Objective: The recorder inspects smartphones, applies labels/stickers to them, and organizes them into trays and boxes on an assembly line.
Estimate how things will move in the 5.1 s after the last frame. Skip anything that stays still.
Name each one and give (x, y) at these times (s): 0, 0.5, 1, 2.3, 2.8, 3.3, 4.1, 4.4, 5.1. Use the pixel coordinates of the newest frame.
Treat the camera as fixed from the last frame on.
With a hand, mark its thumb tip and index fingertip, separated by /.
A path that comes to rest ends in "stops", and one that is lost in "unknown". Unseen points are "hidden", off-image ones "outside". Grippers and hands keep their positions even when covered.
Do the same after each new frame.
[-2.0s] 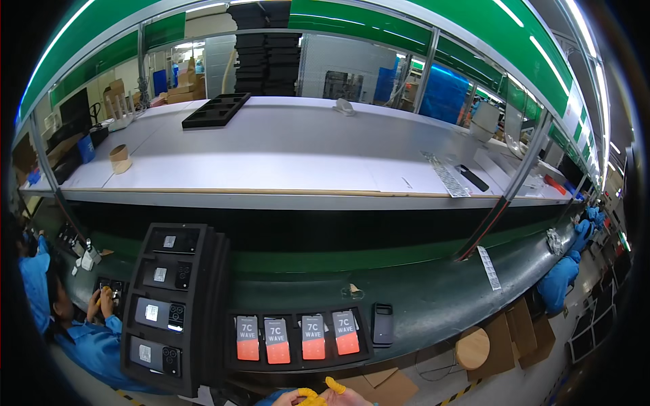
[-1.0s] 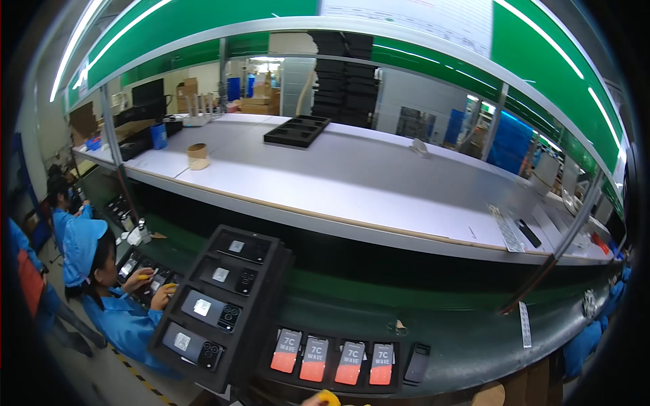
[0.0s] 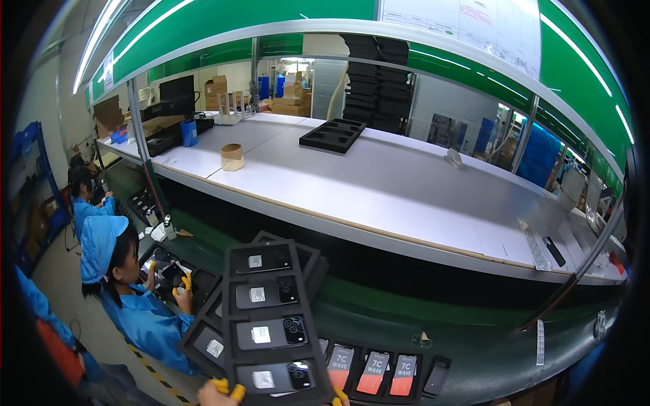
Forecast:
black foam tray of phones: (268, 320) (291, 329) (370, 378) (358, 373) (372, 371) stops
gray smartphone with 7C WAVE screen film: (274, 379) (326, 378) (430, 392) (409, 380) (409, 380) (410, 376) (409, 387) (383, 392) (370, 393)
gray smartphone with 7C WAVE screen film: (270, 333) (298, 339) (395, 384) (367, 364) stops
dark translucent phone case: (438, 375) (438, 375) hidden (443, 370) (442, 371) (429, 375) (440, 388) outside outside
left hand: (239, 387)/(229, 386) (221, 276)/(206, 264) (298, 359)/(285, 353) (286, 369)/(277, 359) (318, 364)/(306, 352) (410, 380)/(396, 371) (409, 375)/(420, 385) (375, 372)/(396, 386) (364, 374)/(382, 383)
right hand: (333, 401)/(335, 387) (351, 388)/(358, 373) (447, 382)/(452, 378) (429, 381)/(451, 371) (432, 382)/(453, 371) (417, 388)/(434, 376) (439, 401)/(447, 388) outside outside

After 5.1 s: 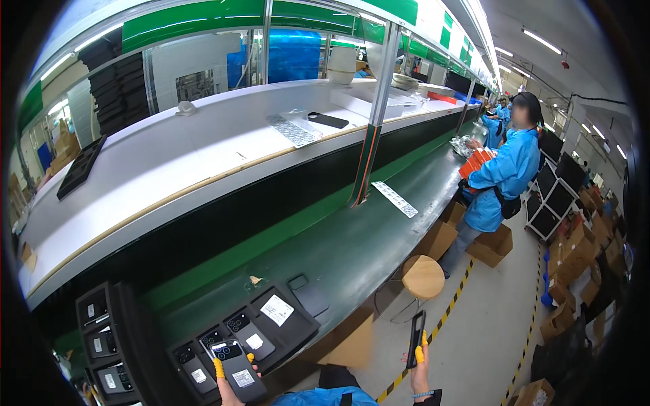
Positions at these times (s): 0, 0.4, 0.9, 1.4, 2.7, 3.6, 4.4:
gray smartphone with 7C WAVE screen film: (239, 371) (272, 338) (293, 338) (291, 308) (252, 321) (251, 302) (241, 299)
dark translucent phone case: (416, 339) (402, 267) (383, 234) (347, 250) (243, 313) (254, 300) (243, 296)
left hand: (216, 359)/(244, 354) (248, 336)/(274, 323) (267, 346)/(281, 324) (263, 321)/(279, 294) (236, 330)/(260, 317) (242, 308)/(265, 296) (238, 306)/(225, 299)
right hand: (419, 348)/(422, 337) (408, 276)/(402, 269) (392, 241)/(382, 237) (357, 258)/(347, 251) (263, 351)/(252, 320) (273, 332)/(262, 301) (280, 305)/(273, 297)

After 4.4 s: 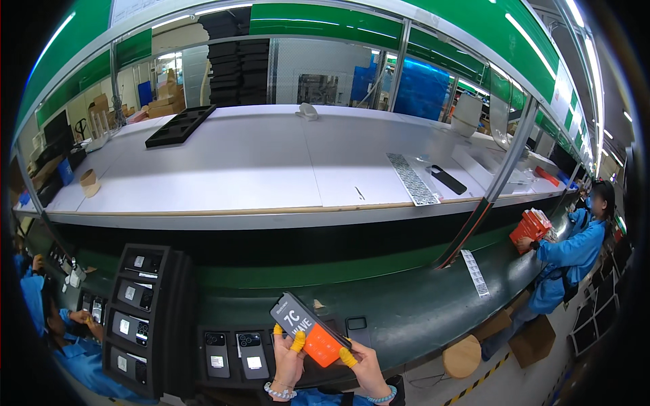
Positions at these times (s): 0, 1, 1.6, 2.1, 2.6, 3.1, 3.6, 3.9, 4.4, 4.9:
gray smartphone with 7C WAVE screen film: (308, 330) (301, 332) (304, 349) (317, 345) (326, 345) stops
dark translucent phone case: (311, 329) (302, 332) (305, 349) (317, 345) (326, 345) stops
left hand: (300, 332)/(288, 318) (296, 336)/(280, 328) (305, 353)/(282, 348) (317, 345)/(303, 336) (348, 346)/(347, 335) (350, 358)/(352, 348) (340, 352)/(338, 345) (341, 362)/(334, 352) (341, 352)/(337, 344) (349, 357)/(342, 351)
right hand: (341, 349)/(337, 338) (320, 358)/(320, 345) (328, 364)/(320, 363) (362, 350)/(373, 335) (380, 338)/(350, 335) (377, 347)/(345, 342) (368, 354)/(342, 340) (376, 347)/(339, 341) (338, 353)/(351, 332) (384, 338)/(339, 332)

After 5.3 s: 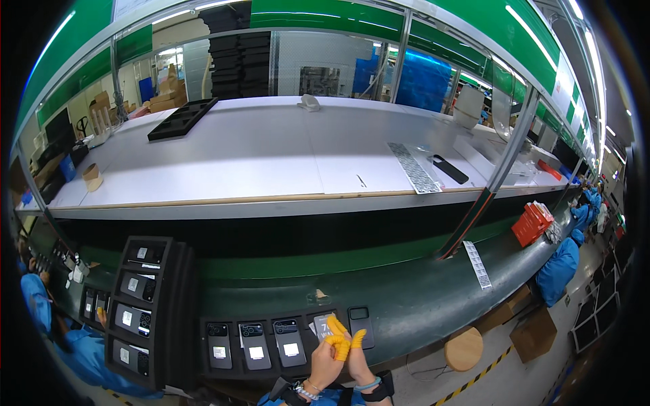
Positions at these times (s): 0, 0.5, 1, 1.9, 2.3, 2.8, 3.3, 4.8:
gray smartphone with 7C WAVE screen film: (289, 342) (289, 342) (289, 342) (287, 340) (287, 342) (274, 347) hidden (294, 339)
dark translucent phone case: (361, 326) (361, 326) (359, 328) (374, 330) (372, 327) (363, 336) (303, 330) (302, 336)
left hand: (346, 345)/(339, 341) (293, 347)/(272, 342) (299, 349)/(272, 347) (291, 345)/(280, 341) (282, 346)/(281, 342) (280, 350)/(289, 336) unknown
right hand: (358, 328)/(333, 322) (364, 327)/(368, 321) (350, 340)/(368, 325) (368, 339)/(380, 325) (367, 339)/(378, 325) (370, 338)/(370, 325) (317, 350)/(327, 317) (318, 355)/(324, 321)

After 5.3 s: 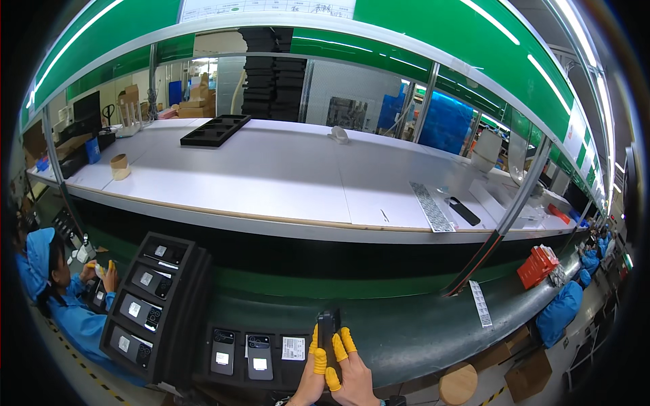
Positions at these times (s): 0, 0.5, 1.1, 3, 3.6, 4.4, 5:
right hand: (328, 367)/(337, 337) (325, 371)/(333, 340) (335, 371)/(348, 336) (322, 377)/(328, 344) (317, 380)/(329, 344) (351, 375)/(348, 363) (345, 381)/(336, 364)

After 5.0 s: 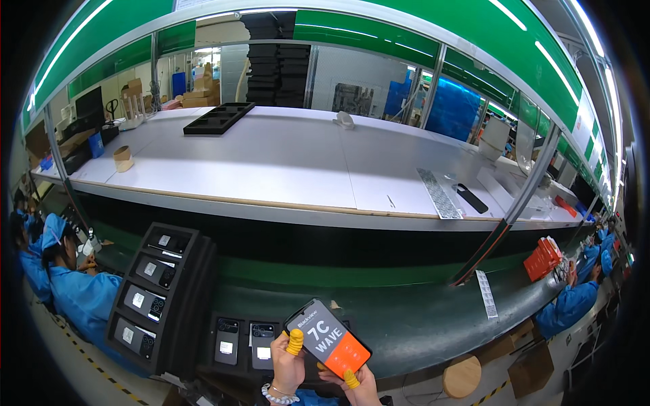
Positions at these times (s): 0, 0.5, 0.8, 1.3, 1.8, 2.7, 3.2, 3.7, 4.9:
gray smartphone with 7C WAVE screen film: (328, 339) (334, 344) (331, 344) (341, 352) (357, 360) (329, 378) (336, 400) (333, 396) (303, 343)
dark translucent phone case: (330, 339) (335, 344) (331, 345) (341, 353) (357, 360) (330, 378) (337, 400) (333, 396) (303, 343)
left hand: (297, 334)/(303, 328) (303, 339)/(307, 333) (303, 348)/(303, 338) (310, 363)/(307, 348) (328, 379)/(326, 369) (330, 375)/(325, 365) (344, 396)/(342, 390) (339, 378)/(345, 378) (277, 342)/(283, 335)
right hand: (347, 373)/(339, 355) (354, 377)/(341, 361) (359, 373)/(344, 361) (368, 375)/(360, 355) (387, 375)/(378, 357) (369, 373)/(370, 348) (346, 383)/(338, 377) (345, 370)/(340, 365) (324, 370)/(320, 367)

